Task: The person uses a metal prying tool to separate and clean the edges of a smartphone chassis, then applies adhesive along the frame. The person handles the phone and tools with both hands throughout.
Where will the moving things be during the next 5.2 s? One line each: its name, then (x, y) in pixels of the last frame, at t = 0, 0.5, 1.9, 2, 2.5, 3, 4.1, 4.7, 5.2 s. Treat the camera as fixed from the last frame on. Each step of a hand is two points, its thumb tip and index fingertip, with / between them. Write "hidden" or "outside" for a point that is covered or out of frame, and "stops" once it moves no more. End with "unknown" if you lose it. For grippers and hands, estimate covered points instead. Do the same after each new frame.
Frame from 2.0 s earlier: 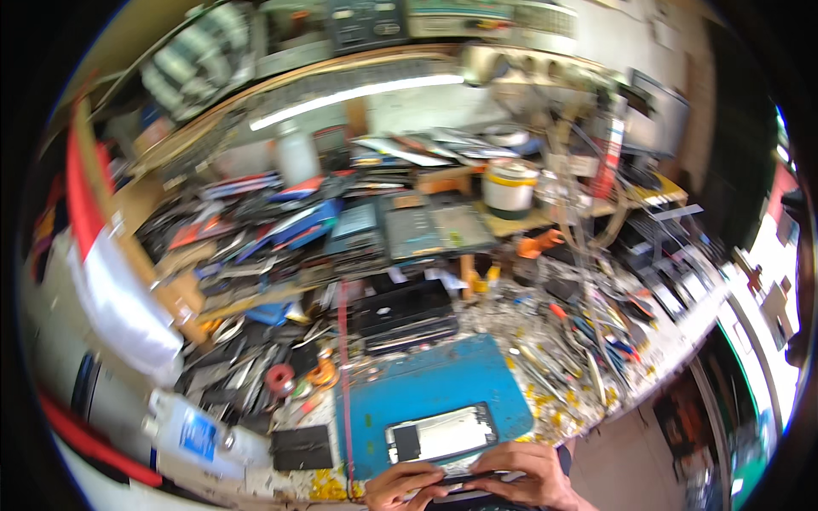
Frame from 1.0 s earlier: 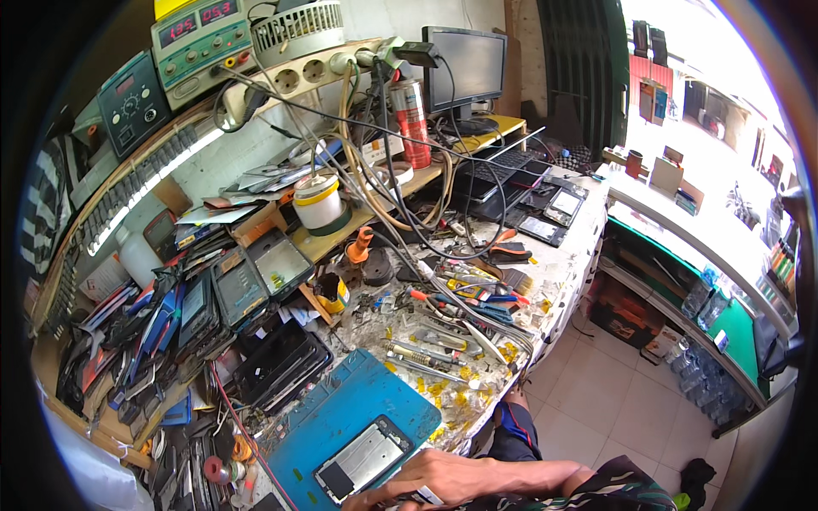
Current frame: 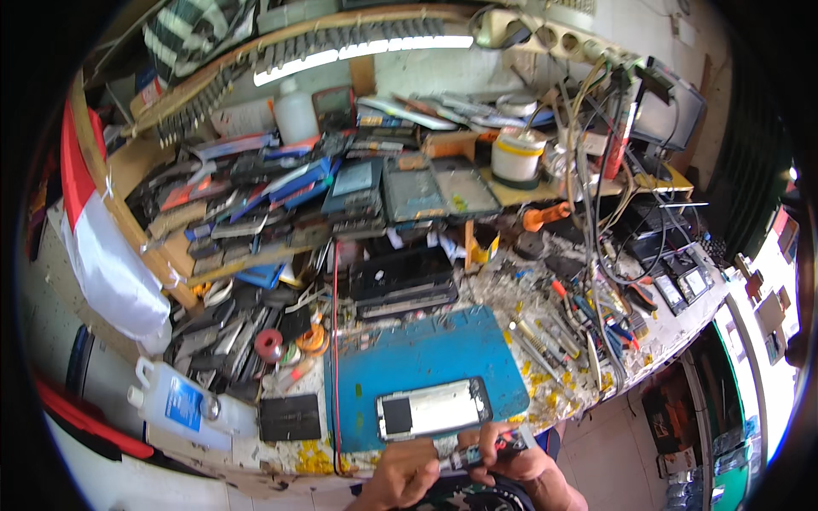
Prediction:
smartphone chassis: (433, 409) (433, 409) (426, 432) (425, 433) (420, 434) (415, 438) (419, 439) (415, 443) (413, 444)
black adhesive tube: (492, 450) (468, 401) (499, 406) (492, 413) (433, 414) (426, 408) (413, 405) stops
left hand: (433, 458)/(423, 478) (363, 402)/(357, 390) (328, 415)/(404, 363) (327, 419)/(404, 364) (328, 442)/(395, 369) (328, 425)/(396, 372) (361, 419)/(409, 384) (344, 412)/(401, 370) (339, 414)/(399, 367)
right hand: (513, 456)/(485, 458) (446, 432)/(449, 397) (558, 364)/(497, 389) (552, 370)/(480, 397) (463, 379)/(415, 408) (439, 378)/(406, 404) (431, 388)/(392, 406) (416, 401)/(389, 409) (418, 399)/(389, 410)

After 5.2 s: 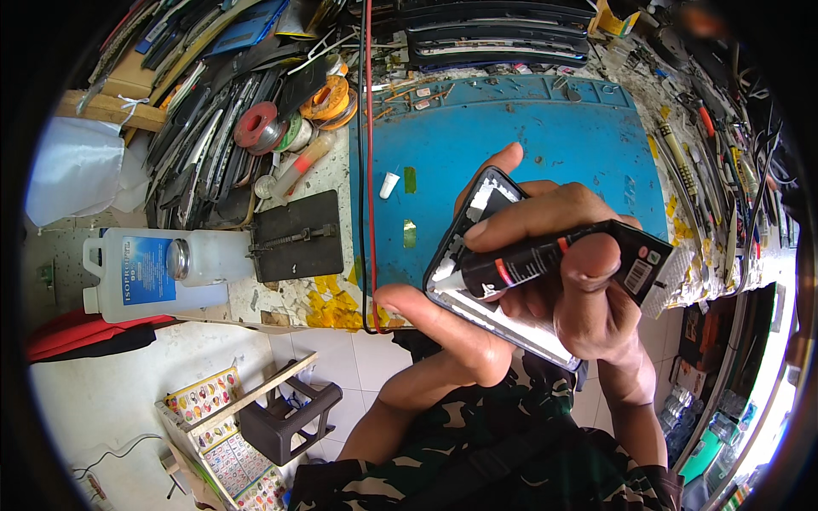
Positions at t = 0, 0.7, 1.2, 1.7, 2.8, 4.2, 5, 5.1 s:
black adhesive tube: (552, 261) (551, 265) (549, 266) (550, 262) (553, 264) (559, 269) (565, 279) (572, 268)
left hand: (366, 256)/(498, 146) (401, 232)/(496, 150) (452, 231)/(498, 155) (409, 242)/(503, 150) (487, 240)/(517, 157) (533, 276)/(498, 154) (461, 281)/(520, 161) (480, 297)/(522, 156)
right hand: (618, 257)/(480, 239) (499, 274)/(483, 247) (523, 294)/(476, 245) (589, 260)/(485, 235) (510, 274)/(498, 235) (535, 295)/(506, 242) (561, 312)/(510, 247) (560, 298)/(508, 231)

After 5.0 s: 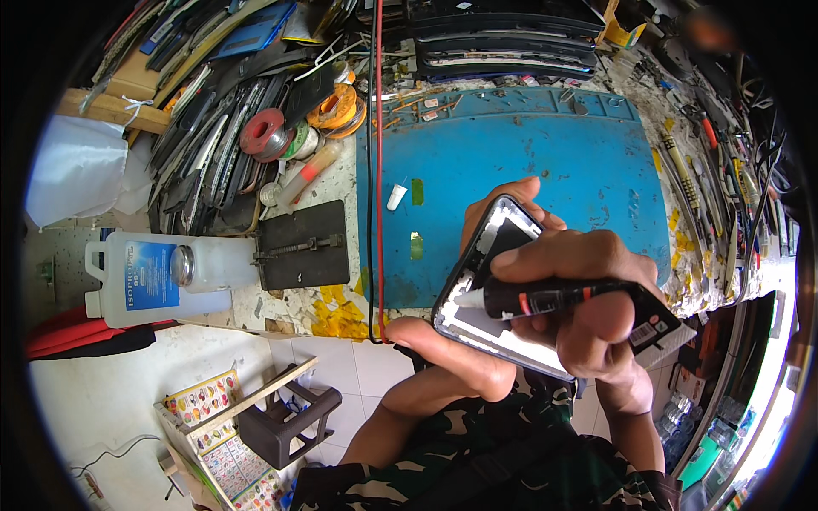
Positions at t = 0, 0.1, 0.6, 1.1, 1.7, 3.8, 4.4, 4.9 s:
smartphone chassis: (504, 324) (504, 318) (504, 319) (505, 287) (497, 284) (499, 285) (497, 313) (500, 311)
left hand: (474, 302)/(528, 176) (493, 318)/(530, 172) (527, 314)/(503, 162) (486, 291)/(520, 187) (511, 299)/(520, 192) (472, 293)/(522, 193) (496, 283)/(522, 198) (497, 296)/(516, 186)
right hand: (570, 334)/(518, 263) (569, 319)/(517, 248) (552, 310)/(523, 264) (534, 332)/(523, 278) (496, 366)/(507, 272) (499, 340)/(515, 275) (493, 330)/(520, 278) (497, 328)/(529, 275)

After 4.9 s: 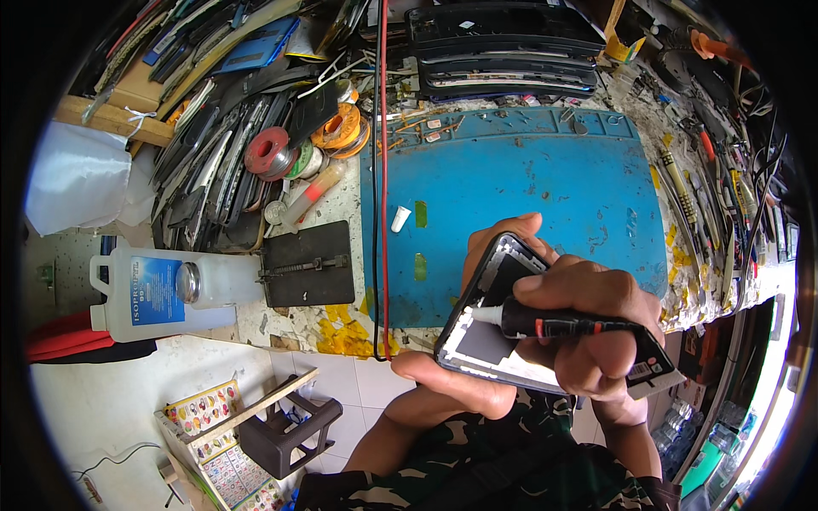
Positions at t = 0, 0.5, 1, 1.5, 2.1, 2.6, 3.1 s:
black adhesive tube: (576, 327) (579, 324) (583, 316) (587, 311) stops
left hand: (499, 325)/(517, 210) (496, 317)/(520, 212) (513, 321)/(518, 220) (512, 331)/(520, 206) (491, 349)/(519, 212) (497, 333)/(507, 213) (428, 321)/(516, 206)
right hand: (498, 349)/(530, 300) (523, 336)/(534, 302) (531, 328)/(536, 284) (542, 325)/(541, 274) (560, 328)/(545, 271) (574, 322)/(549, 266) (553, 302)/(543, 272)

